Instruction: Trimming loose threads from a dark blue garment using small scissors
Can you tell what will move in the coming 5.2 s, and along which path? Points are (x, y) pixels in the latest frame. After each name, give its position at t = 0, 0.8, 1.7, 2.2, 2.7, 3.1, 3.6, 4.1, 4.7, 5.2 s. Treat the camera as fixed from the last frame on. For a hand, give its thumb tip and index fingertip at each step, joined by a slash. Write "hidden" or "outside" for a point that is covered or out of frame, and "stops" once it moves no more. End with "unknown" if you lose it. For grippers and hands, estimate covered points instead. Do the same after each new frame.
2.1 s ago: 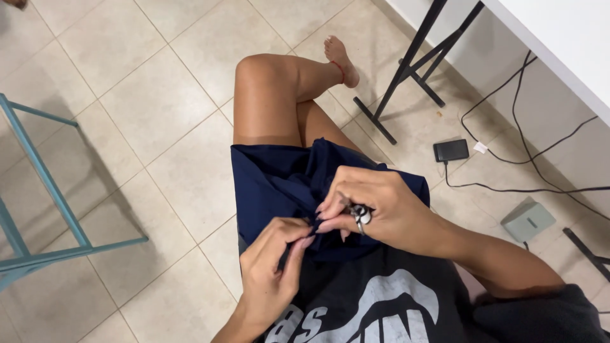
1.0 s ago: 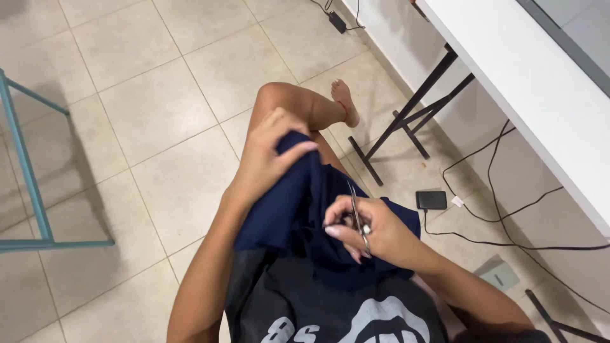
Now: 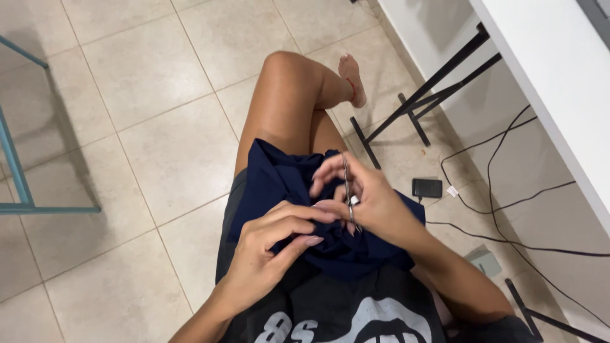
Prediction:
dark blue garment: (307, 198) (324, 197) (329, 200) (331, 199) (335, 199) (338, 200) (340, 200) (342, 199) stops
small metal scissors: (348, 193) (346, 255) (348, 250) (345, 256) (347, 254) (347, 256) (347, 260) (346, 259) (352, 269) (351, 268)
left hand: (318, 236)/(328, 233) (312, 230)/(325, 234) (318, 232)/(327, 238) (317, 233)/(328, 238) (316, 233)/(324, 237) (317, 234)/(328, 239) (318, 236)/(327, 241) (316, 237)/(323, 244) (319, 239)/(326, 245) (318, 240)/(324, 249)
right hand: (313, 204)/(319, 180) (322, 290)/(335, 251) (322, 285)/(341, 257) (318, 285)/(339, 256) (319, 281)/(339, 249) (321, 283)/(339, 252) (321, 290)/(343, 257) (319, 288)/(347, 259) (334, 318)/(342, 280) (328, 308)/(341, 280)

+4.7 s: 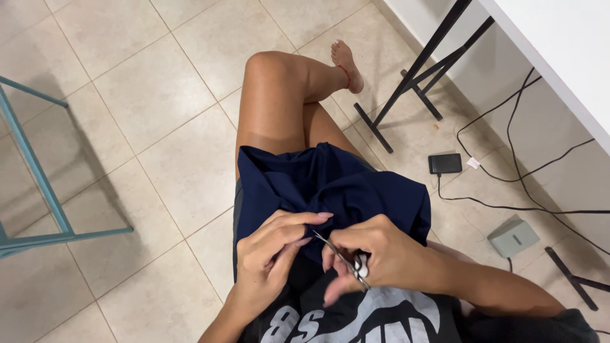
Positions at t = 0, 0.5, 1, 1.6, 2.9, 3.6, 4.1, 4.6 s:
small metal scissors: (343, 259) (342, 258) (346, 255) (356, 211) (368, 181) (342, 243) (338, 238) (341, 243)
left hand: (301, 235)/(311, 240) (301, 235)/(309, 244) (308, 238)/(316, 246) (308, 236)/(315, 233) (307, 228)/(306, 234) (303, 225)/(310, 227) (304, 226)/(316, 225) (302, 226)/(309, 226)
right hand: (329, 309)/(335, 271) (322, 300)/(334, 271) (334, 304)/(338, 275) (327, 241)/(323, 212) (336, 199)/(348, 140) (325, 277)/(339, 243) (321, 271)/(337, 252) (326, 281)/(339, 247)

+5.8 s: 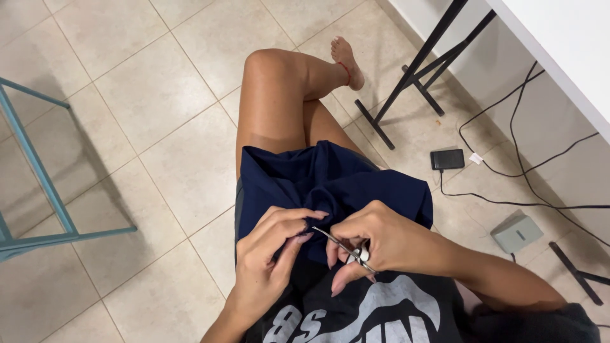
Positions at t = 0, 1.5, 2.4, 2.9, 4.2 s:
dark blue garment: (326, 191) (309, 191) (313, 199) (323, 193) (323, 193)
small metal scissors: (345, 250) (351, 215) (344, 190) (345, 244) (346, 247)
left hand: (304, 231)/(310, 232) (319, 231)/(306, 230) (316, 230)/(321, 232) (302, 223)/(308, 225) (302, 228)/(311, 231)
right hand: (335, 296)/(341, 266) (320, 224)/(337, 221) (313, 212)/(313, 170) (332, 290)/(340, 244) (331, 292)/(336, 266)

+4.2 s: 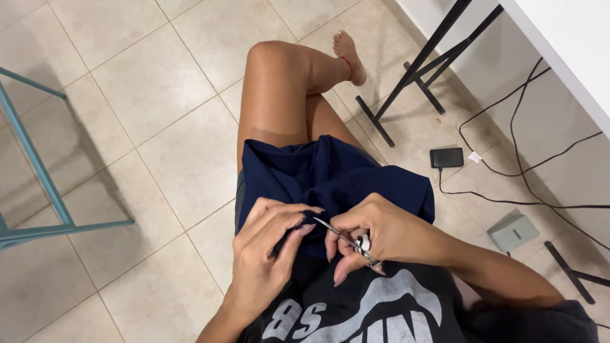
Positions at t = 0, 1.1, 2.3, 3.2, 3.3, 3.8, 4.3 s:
dark blue garment: (327, 187) (329, 184) (330, 186) (330, 186) (330, 188) (312, 186) (316, 194)
small metal scissors: (349, 242) (349, 246) (346, 240) (345, 239) (367, 234) (346, 227) (359, 237)
left hand: (306, 221)/(314, 225) (306, 226)/(313, 225) (304, 219)/(312, 220) (308, 224)/(317, 220) (302, 224)/(311, 224) (298, 226)/(307, 223) (297, 237)/(311, 237)
right hand: (333, 286)/(338, 261) (332, 290)/(336, 267) (329, 286)/(341, 260) (328, 276)/(342, 266) (336, 265)/(329, 240) (318, 221)/(316, 219) (330, 221)/(351, 226)

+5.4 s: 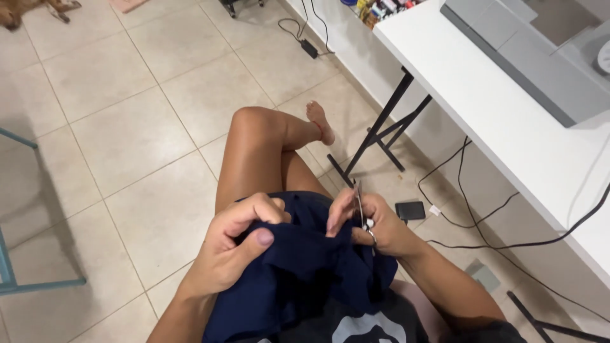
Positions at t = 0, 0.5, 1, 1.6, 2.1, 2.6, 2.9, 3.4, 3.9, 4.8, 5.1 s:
dark blue garment: (300, 267) (292, 232) (299, 239) (300, 242) (290, 242) (288, 238) (286, 231) (287, 230) (287, 230) (292, 228) (292, 229)
small metal scissors: (363, 215) (370, 198) (334, 200) (340, 187) (327, 199) (338, 194) (330, 288) (320, 283) stops
left hand: (268, 232)/(272, 241) (280, 151)/(272, 142) (288, 213)/(284, 223) (293, 227)/(287, 235) (296, 254)/(291, 249) (278, 251)/(289, 259) (282, 254)/(293, 258) (277, 260)/(290, 258) (276, 264)/(290, 265) stops
right hand: (350, 236)/(332, 230) (328, 208)/(332, 198) (293, 198)/(301, 194) (307, 195)/(312, 194) (297, 213)/(303, 204) (305, 214)/(320, 156) outside/(314, 290) (312, 327)/(299, 293) (301, 326)/(288, 299) (307, 332)/(296, 308) (301, 327)/(302, 308)

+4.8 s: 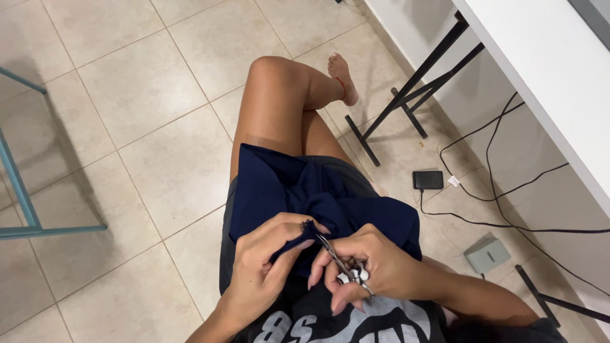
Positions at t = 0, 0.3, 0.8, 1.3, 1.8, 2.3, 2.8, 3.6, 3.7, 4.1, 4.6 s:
dark blue garment: (317, 202) (318, 202) (319, 202) (320, 202) (322, 202) (322, 203) (322, 203) (322, 203) (323, 208) (309, 211) (315, 215)
small metal scissors: (340, 264) (340, 262) (338, 262) (342, 259) (348, 266) (345, 263) (344, 263) (344, 254) (380, 254) (357, 215) (376, 207)
left hand: (305, 235)/(317, 237) (301, 238)/(314, 241) (304, 236)/(314, 237) (310, 240)/(323, 240) (308, 240)/(319, 240) (309, 239)/(319, 238) (307, 238)/(321, 237) (309, 235)/(316, 236) (306, 233)/(308, 232) (324, 252)/(318, 244) (309, 240)/(307, 251)
right hand: (330, 313)/(317, 285) (323, 306)/(323, 285) (323, 303)/(324, 286) (321, 293)/(333, 287) (340, 320)/(333, 295) (319, 304)/(330, 289) (330, 311)/(318, 284) (324, 291)/(334, 286) (346, 286)/(343, 276) (323, 246)/(323, 222) (333, 215)/(350, 213)

